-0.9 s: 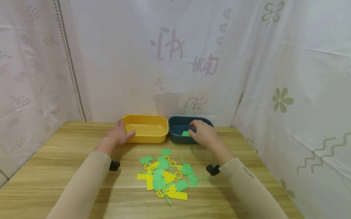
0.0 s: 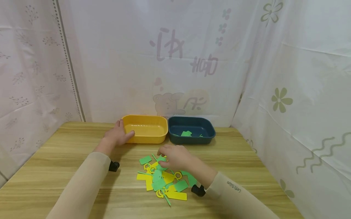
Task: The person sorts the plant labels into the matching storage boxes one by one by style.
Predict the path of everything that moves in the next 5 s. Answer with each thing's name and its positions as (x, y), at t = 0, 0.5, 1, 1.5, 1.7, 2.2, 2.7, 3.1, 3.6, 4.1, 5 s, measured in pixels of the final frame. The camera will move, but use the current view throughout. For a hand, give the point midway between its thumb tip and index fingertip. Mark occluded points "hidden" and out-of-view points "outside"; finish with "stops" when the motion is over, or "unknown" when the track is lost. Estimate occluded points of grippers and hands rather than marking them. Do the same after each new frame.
green T-shaped plant label: (157, 175) (157, 175) (157, 175) (157, 175) (156, 170) (162, 154) (172, 136) (184, 127) (192, 128) (187, 134) (186, 134)
right hand: (165, 159) (161, 175) (161, 174) (164, 169) (165, 166) (170, 152) (181, 134) (193, 126) (200, 126) (199, 128) (176, 144)

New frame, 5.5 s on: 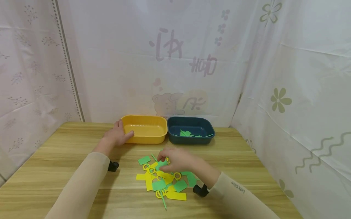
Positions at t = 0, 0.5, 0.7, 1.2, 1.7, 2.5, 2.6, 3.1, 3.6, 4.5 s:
green T-shaped plant label: (159, 185) (159, 185) (158, 185) (158, 184) (161, 183) (162, 169) (162, 164) (162, 147) (168, 134) (187, 134)
right hand: (166, 166) (165, 184) (166, 184) (166, 185) (169, 181) (172, 168) (172, 164) (172, 148) (177, 135) (198, 121)

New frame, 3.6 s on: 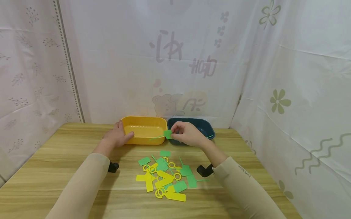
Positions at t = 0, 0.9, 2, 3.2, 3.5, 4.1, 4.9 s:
green T-shaped plant label: (168, 134) (187, 135) hidden (186, 135) (186, 135) (186, 135) hidden
green T-shaped plant label: (185, 170) (185, 170) (185, 170) (185, 170) (185, 171) (183, 173) (180, 149)
right hand: (177, 135) (198, 122) (188, 134) (191, 171) (190, 171) (194, 171) (190, 151)

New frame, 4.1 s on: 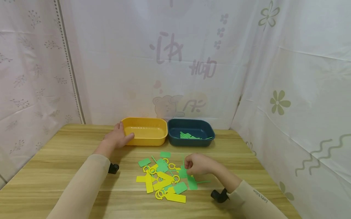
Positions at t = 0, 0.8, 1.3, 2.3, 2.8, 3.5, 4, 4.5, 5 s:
green T-shaped plant label: (183, 173) (180, 150) (180, 133) (184, 136) stops
right hand: (194, 172) (190, 151) (190, 134) (199, 125) (196, 127) (176, 143) (169, 163) (169, 169) (170, 170)

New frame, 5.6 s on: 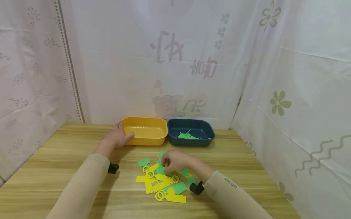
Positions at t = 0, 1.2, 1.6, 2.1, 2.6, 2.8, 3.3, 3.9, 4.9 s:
green T-shaped plant label: (161, 170) (175, 133) (185, 128) (183, 136) stops
right hand: (171, 170) (184, 133) (192, 127) (199, 126) (196, 128) (192, 130) (176, 139) (166, 156) (169, 164)

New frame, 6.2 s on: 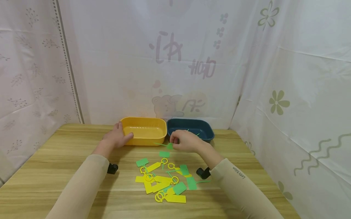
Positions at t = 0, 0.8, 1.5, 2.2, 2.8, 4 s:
green T-shaped plant label: (169, 146) (173, 143) (185, 133) (193, 136) (190, 137) (190, 137)
right hand: (178, 145) (181, 142) (193, 132) (204, 128) (206, 130) (196, 164)

